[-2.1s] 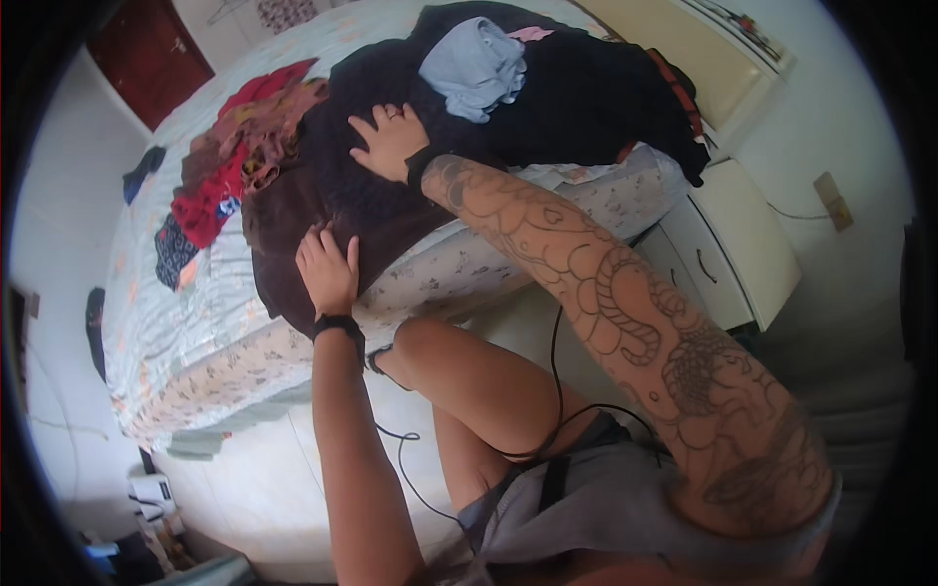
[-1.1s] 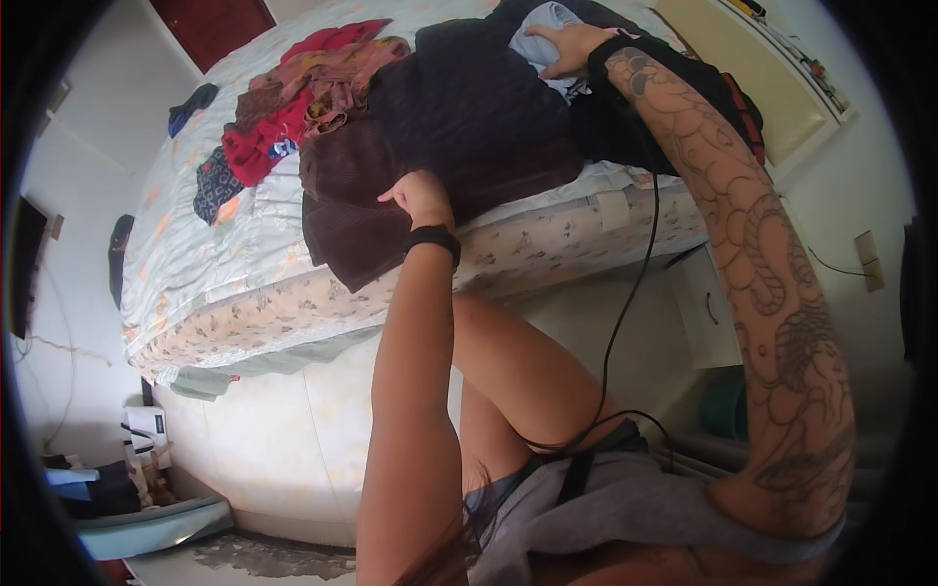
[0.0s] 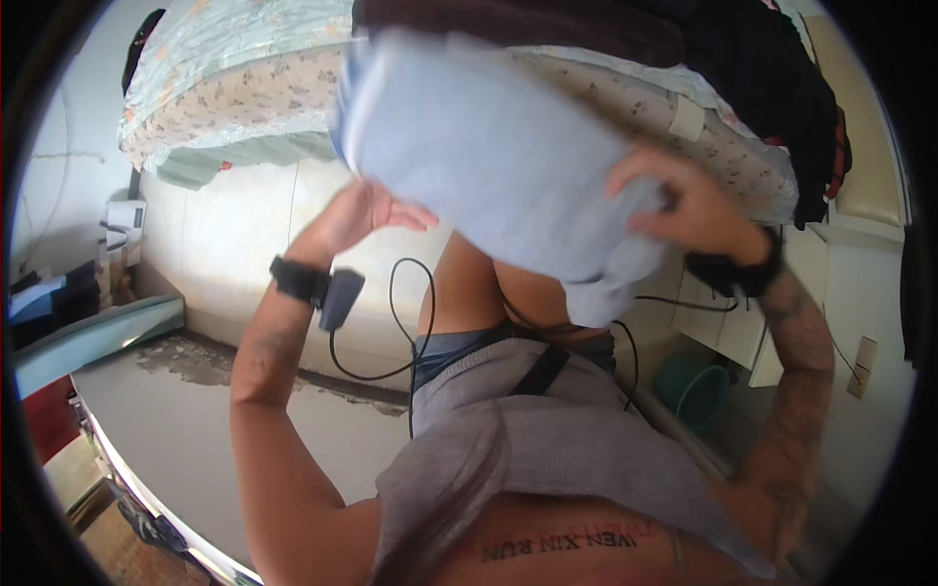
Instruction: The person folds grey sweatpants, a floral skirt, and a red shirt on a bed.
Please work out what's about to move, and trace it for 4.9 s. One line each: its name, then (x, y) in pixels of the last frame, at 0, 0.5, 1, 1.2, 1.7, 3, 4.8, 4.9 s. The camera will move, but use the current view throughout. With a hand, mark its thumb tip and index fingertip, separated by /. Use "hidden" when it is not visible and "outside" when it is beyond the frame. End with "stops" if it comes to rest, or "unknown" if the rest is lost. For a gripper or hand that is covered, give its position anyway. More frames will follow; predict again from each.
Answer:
grey sweatpants with blue stripe: (491, 164) (504, 243) (521, 212) (492, 227) (494, 226) (505, 224) (578, 238) (559, 238)
left hand: (397, 151)/(437, 167) (447, 232)/(453, 222) (465, 195)/(474, 174) (430, 223)/(441, 210) (403, 226)/(406, 214) (501, 303)/(516, 260) (306, 363)/(292, 364) (334, 363)/(322, 365)
right hand: (641, 233)/(621, 196) (592, 271)/(576, 261) (565, 331)/(539, 322) (585, 287)/(568, 265) (614, 252)/(609, 238) (605, 246)/(587, 205) (745, 366)/(758, 346) (717, 370)/(725, 353)

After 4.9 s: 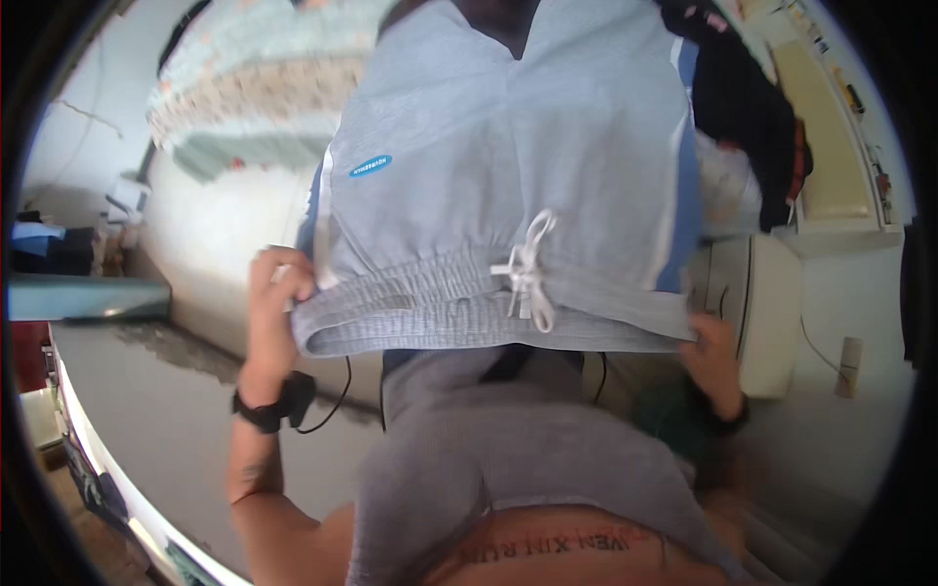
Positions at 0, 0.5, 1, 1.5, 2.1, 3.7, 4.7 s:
grey sweatpants with blue stripe: (506, 176) (486, 274) (510, 253) (456, 237) (476, 244) (440, 259) (410, 67)
left hand: (311, 286)/(300, 285) (372, 333)/(373, 317) (394, 308)/(389, 279) (390, 309)/(409, 304) (433, 332)/(432, 305) (429, 334)/(432, 312) (292, 69)/(313, 66)
right hand: (686, 333)/(691, 314) (615, 353)/(591, 359) (669, 269)/(659, 238) (463, 369)/(433, 340) (579, 240)/(556, 213) (561, 302)/(486, 286) (652, 69)/(604, 23)

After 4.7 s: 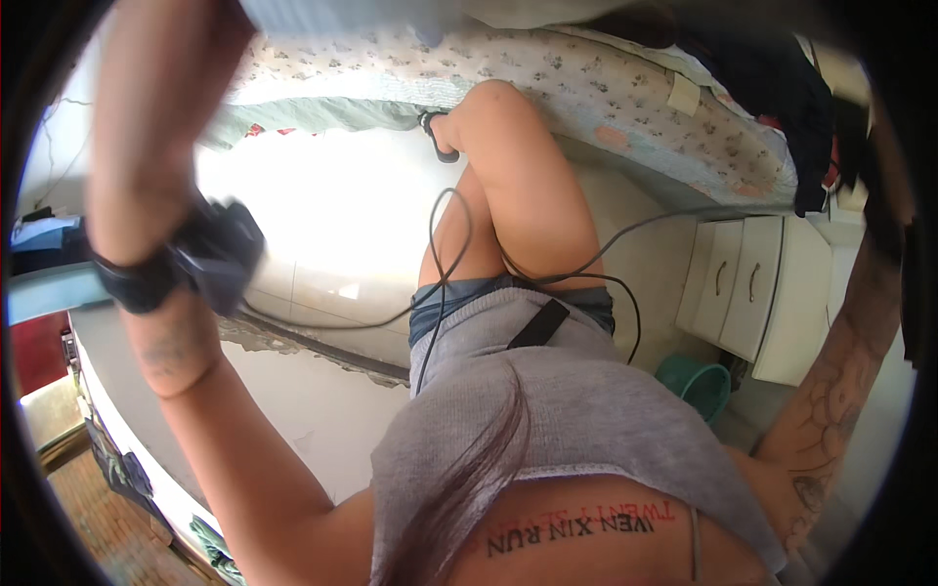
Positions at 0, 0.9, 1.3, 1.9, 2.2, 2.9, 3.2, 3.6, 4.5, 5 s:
grey sweatpants with blue stripe: (454, 12) (505, 129) (498, 112) (513, 181) (517, 187) (532, 193) (545, 238) (581, 27) outside outside
left hand: (311, 16)/(335, 14) (405, 94)/(442, 110) (466, 192)/(501, 149) (463, 272)/(498, 268) (463, 231)/(484, 223) (465, 185)/(470, 175) (474, 246)/(481, 216) outside (746, 411)/(801, 383) (725, 361)/(791, 324)
right hand: (724, 43)/outside (563, 67)/(550, 56) (563, 191)/(524, 145) (595, 265)/(574, 263) (586, 220)/(579, 215) (555, 160)/(557, 151) (570, 237)/(552, 211) (641, 68)/(644, 72) (735, 35)/(732, 32) (582, 148)/(579, 103)

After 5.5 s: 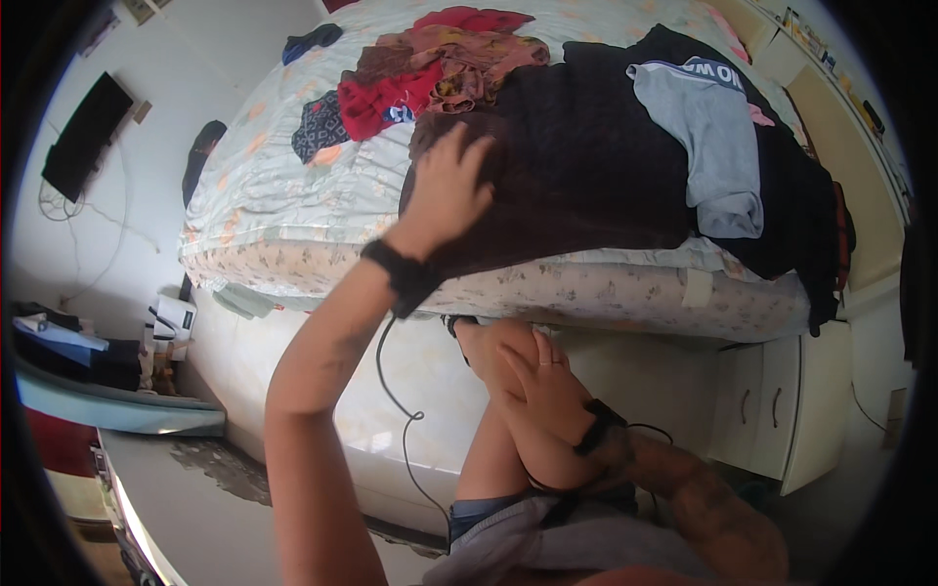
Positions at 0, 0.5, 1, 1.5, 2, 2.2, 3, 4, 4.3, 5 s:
pink floral skirt: (472, 64) (479, 65) (501, 155) (497, 390) (576, 442) (567, 445) (533, 452) (518, 479) (529, 468) (500, 444)
left hand: (491, 187)/(493, 137) (443, 135)/(433, 124) (496, 314)/(479, 311) (556, 521)/(550, 512) (516, 440)/(503, 393) (507, 440)/(509, 410) (501, 477)/(497, 458) (519, 557)/(540, 537) (478, 481)/(481, 459) (437, 405)/(465, 392)
right hand: (511, 386)/(509, 342) (515, 377)/(514, 330) (535, 369)/(536, 331) (530, 389)/(524, 382) (707, 412)/(697, 399) (683, 425)/(678, 412) (634, 417)/(616, 407) (576, 531)/(565, 519) (638, 456)/(629, 456) (590, 464)/(579, 441)

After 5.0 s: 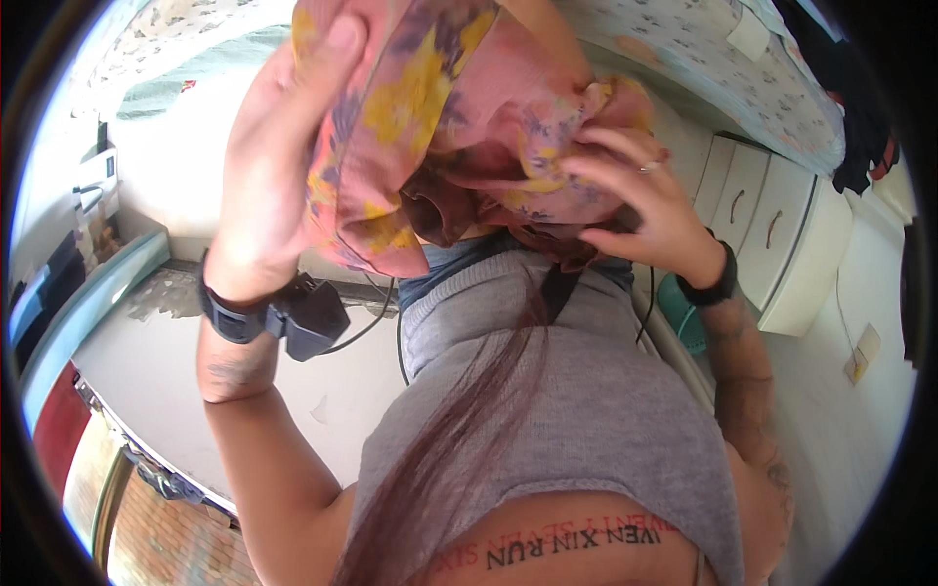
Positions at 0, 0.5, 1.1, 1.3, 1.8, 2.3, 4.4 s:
pink floral skirt: (469, 132) (560, 202) (555, 160) (551, 158) (537, 152) (537, 158) (582, 202)
left hand: (320, 26)/(394, 11) (580, 383)/(669, 308) (441, 161)/(445, 88) (430, 121)/(432, 62) (410, 111)/(410, 86) (386, 115)/(395, 105) (399, 369)/(393, 355)
right hand: (607, 196)/(597, 154) (648, 253)/(634, 201) (729, 155)/(718, 131) (762, 145)/(763, 125) (407, 541)/(351, 495) outside (695, 366)/(691, 338)

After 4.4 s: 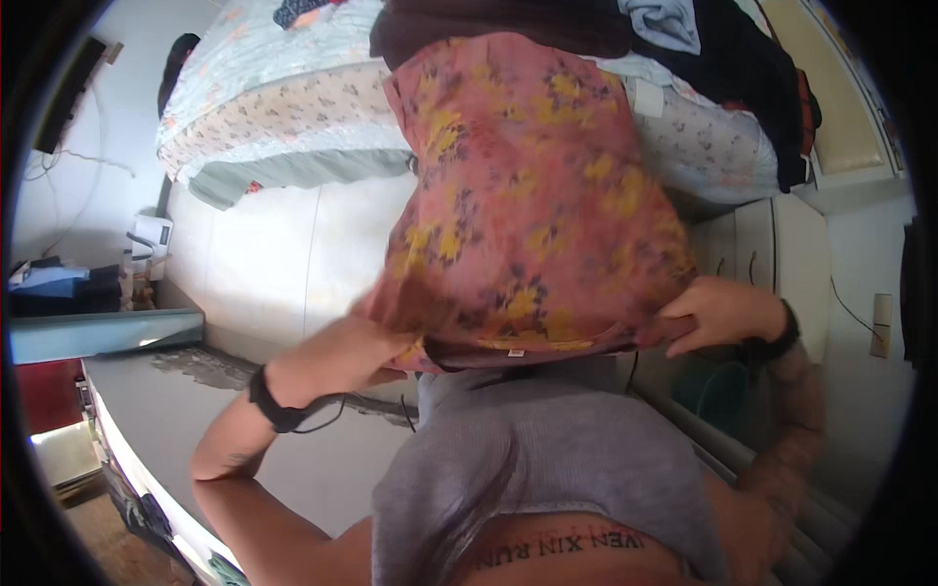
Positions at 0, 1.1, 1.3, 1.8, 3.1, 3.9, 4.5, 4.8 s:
pink floral skirt: (525, 212) (500, 210) (500, 206) (501, 216) (507, 243) (506, 242) (507, 197) (516, 181)
left hand: (403, 371)/(399, 354) (472, 298)/(472, 242) (459, 273)/(473, 244) (444, 286)/(454, 271) (452, 293)/(475, 259) (466, 290)/(485, 245) (475, 237)/(487, 204) (476, 244)/(500, 218)
right hand: (675, 348)/(662, 325) (576, 280)/(574, 215) (574, 290)/(573, 218) (595, 286)/(589, 260) (585, 294)/(566, 220) (583, 280)/(570, 230) (581, 204)/(579, 189) (545, 247)/(516, 197)

